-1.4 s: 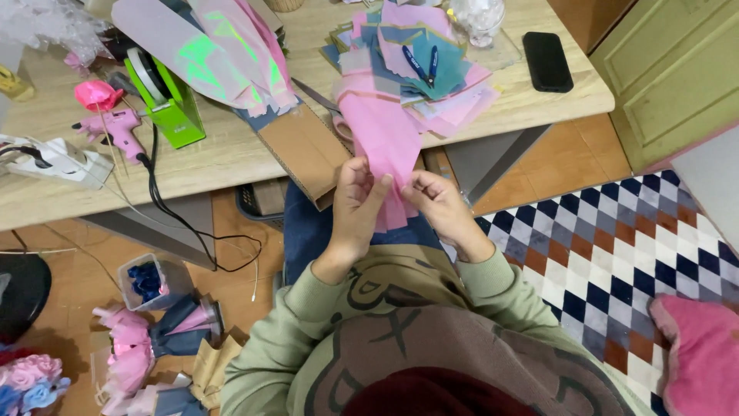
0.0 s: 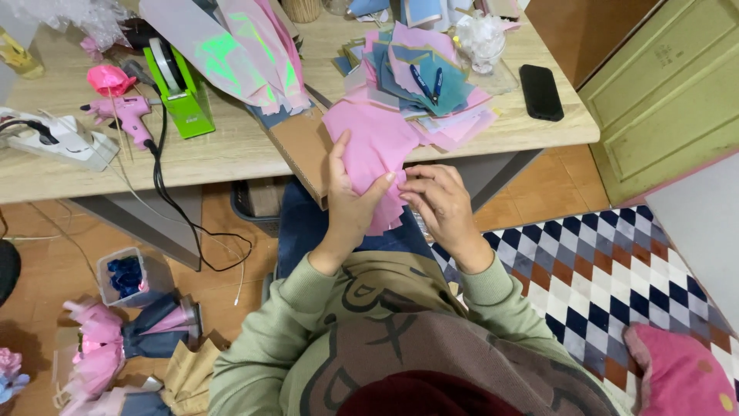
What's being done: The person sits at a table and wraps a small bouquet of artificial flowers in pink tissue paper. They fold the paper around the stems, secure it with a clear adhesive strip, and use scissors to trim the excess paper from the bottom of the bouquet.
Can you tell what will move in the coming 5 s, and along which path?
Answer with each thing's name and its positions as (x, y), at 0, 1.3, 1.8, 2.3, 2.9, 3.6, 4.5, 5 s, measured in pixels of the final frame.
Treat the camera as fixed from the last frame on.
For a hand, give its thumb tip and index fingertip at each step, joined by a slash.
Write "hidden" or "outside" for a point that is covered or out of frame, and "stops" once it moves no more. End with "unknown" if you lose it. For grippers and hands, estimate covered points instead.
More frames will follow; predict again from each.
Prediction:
pink wrapping sheet with gold stripe: (360, 156) (330, 151) (339, 140) (340, 120) (342, 126) (374, 207) (371, 210) (376, 223)
curled pink wrapping sheet: (381, 150) (355, 147) (360, 138) (360, 117) (362, 117) (408, 183) (405, 182) (427, 185)
left hand: (391, 174)/(344, 130) (348, 164)/(304, 131) (351, 155)/(318, 127) (353, 139)/(322, 113) (355, 143)/(328, 118) (372, 224)/(355, 179) (357, 186)/(367, 211) (369, 188)/(378, 211)
right hand: (401, 194)/(399, 185) (452, 184)/(451, 185) (515, 13)/(512, 27) (488, 12)/(509, 3) (456, 18)/(459, 7) (431, 196)/(408, 162) (418, 205)/(434, 165) (454, 187)/(474, 146)

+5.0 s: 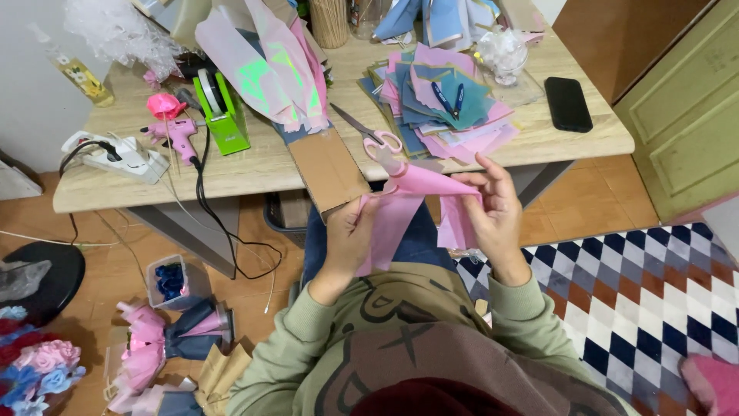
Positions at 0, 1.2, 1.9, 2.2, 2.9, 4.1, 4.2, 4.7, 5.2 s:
pink wrapping sheet with gold stripe: (387, 225) (306, 175) (297, 151) (359, 150) (405, 153) (381, 165) (377, 161) (378, 160) (377, 166)
curled pink wrapping sheet: (436, 191) (384, 87) (346, 89) stops
left hand: (379, 192)/(389, 214) (265, 171)/(277, 159) (256, 148)/(266, 133) (356, 179)/(352, 184) (370, 172)/(367, 192) (375, 171)/(363, 146) (370, 164)/(349, 147) (383, 175)/(369, 152) (389, 183)/(374, 156)
right hand: (462, 192)/(480, 153) (393, 98)/(394, 72) (339, 182)/(340, 159) (392, 167)/(397, 178) (442, 151)/(434, 160) (395, 202)/(398, 195) (396, 201)/(398, 195) (398, 204)/(399, 202) (402, 209)/(401, 209)

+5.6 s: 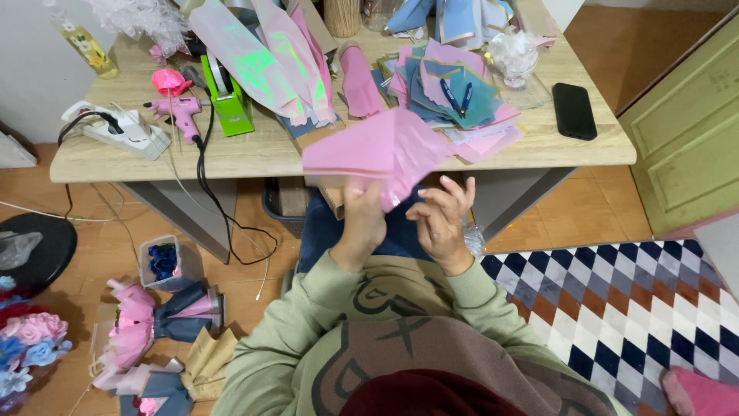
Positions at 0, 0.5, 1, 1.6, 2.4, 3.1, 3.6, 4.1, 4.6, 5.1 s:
pink wrapping sheet with gold stripe: (379, 155) (352, 137) (363, 137) (374, 143) (378, 174) (369, 168) (375, 194) (380, 165) (390, 212) (399, 231)
left hand: (390, 175)/(372, 152) (359, 162)/(351, 144) (408, 174)/(377, 138) (394, 200)/(377, 158) (412, 207)/(392, 176) (390, 221)/(385, 190) (401, 235)/(399, 191) (385, 187)/(389, 187) (348, 165)/(349, 137) (372, 186)/(358, 163)
right hand: (409, 207)/(410, 214) (385, 198)/(395, 176) (395, 182)/(400, 177) (403, 174)/(406, 169) (413, 179)/(411, 195) (434, 165)/(433, 165) (428, 210)/(430, 209) (473, 199)/(453, 163) (423, 211)/(424, 209) (430, 184)/(425, 187)

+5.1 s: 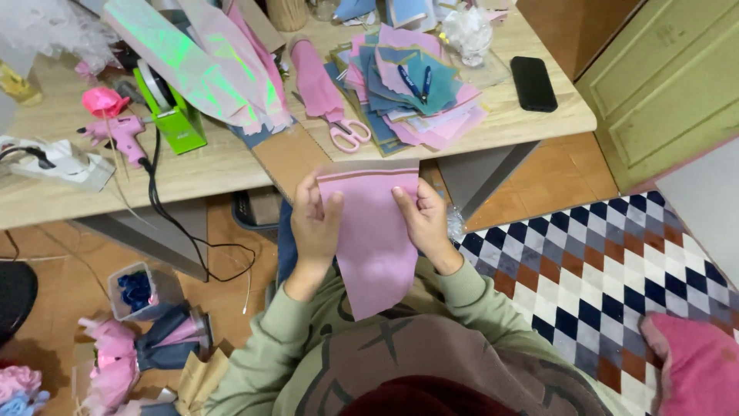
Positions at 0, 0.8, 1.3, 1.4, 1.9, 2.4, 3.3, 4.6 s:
pink wrapping sheet with gold stripe: (372, 235) (308, 74) (338, 85) (345, 84) (337, 83) (397, 55) hidden hidden
curled pink wrapping sheet: (314, 79) (314, 79) (314, 79) (314, 79) (314, 79) (314, 79) (320, 97) (343, 86)
bunch of blue and pink paper sheets: (411, 79) (411, 51) (422, 44) (423, 44) (420, 53) (456, 40) (403, 47) (406, 66)
small blue nippers: (417, 83) (417, 83) (424, 79) (425, 78) (433, 73) (427, 75) (418, 78) (418, 78)
left hand: (337, 192)/(320, 168) (264, 53)/(272, 59) (301, 64)/(308, 68) (302, 65)/(310, 68) (299, 63)/(304, 66) (373, 33)/(374, 43) (323, 50)/(321, 49) (337, 106)/(300, 89)
right hand: (396, 182)/(392, 186) (401, 87)/(408, 62) (433, 74)/(440, 101) (437, 76)/(439, 100) (419, 85)/(416, 72) (462, 63)/(456, 74) (389, 81)/(393, 53) (394, 85)/(398, 85)

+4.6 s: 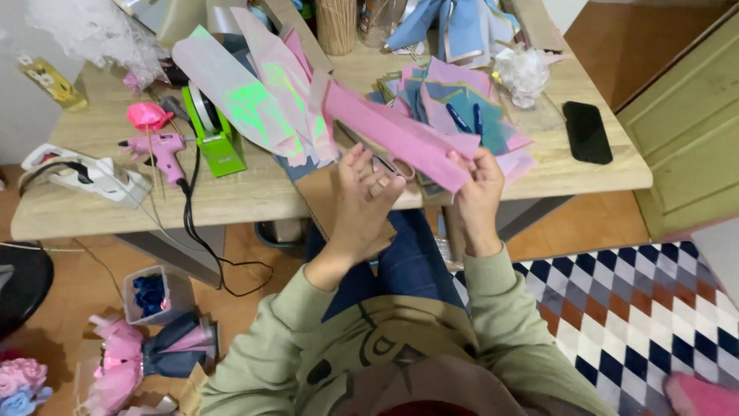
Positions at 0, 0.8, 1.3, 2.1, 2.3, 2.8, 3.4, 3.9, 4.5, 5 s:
curled pink wrapping sheet: (395, 135) (427, 207) (465, 247) (459, 254) (460, 252) (462, 251) (442, 239) (432, 236) (438, 251) (428, 244)
left hand: (402, 179)/(358, 148) (415, 242)/(390, 189) (458, 266)/(424, 202) (430, 244)/(428, 195) (426, 243)/(430, 197) (424, 240)/(419, 196) (456, 236)/(457, 248) (437, 240)/(446, 242) (435, 241)/(451, 241) (425, 249)/(437, 253)
right hand: (457, 150)/(461, 150) (455, 231)/(491, 190) (466, 230)/(463, 217) (460, 231)/(458, 228) (464, 229)/(462, 224) (465, 224)/(466, 223) (471, 241)/(470, 233) (470, 242)/(471, 240) (513, 215)/(505, 215) (471, 239)/(472, 237)

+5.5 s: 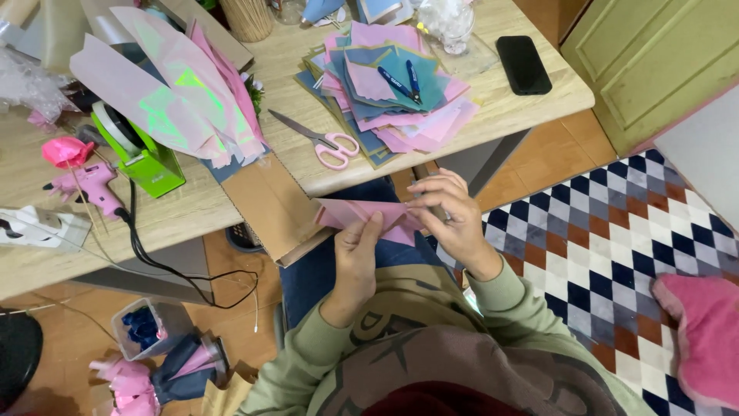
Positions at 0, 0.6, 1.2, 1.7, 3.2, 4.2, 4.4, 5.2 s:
curled pink wrapping sheet: (369, 217) (371, 219) (387, 204) (379, 226) (373, 177) (366, 196) (377, 191) (369, 194)
left hand: (376, 215)/(390, 214) (379, 220)/(393, 218) (386, 216)/(399, 211) (375, 214)/(388, 225) (373, 185)/(393, 189) (337, 198)/(331, 186) (343, 202)/(318, 165) (319, 191)/(298, 189)
right hand: (407, 209)/(409, 205) (411, 206)/(411, 206) (439, 181)/(440, 183) (509, 57)/(502, 57) outside (395, 166)/(390, 153) (416, 154)/(410, 149) (400, 173)/(395, 168)

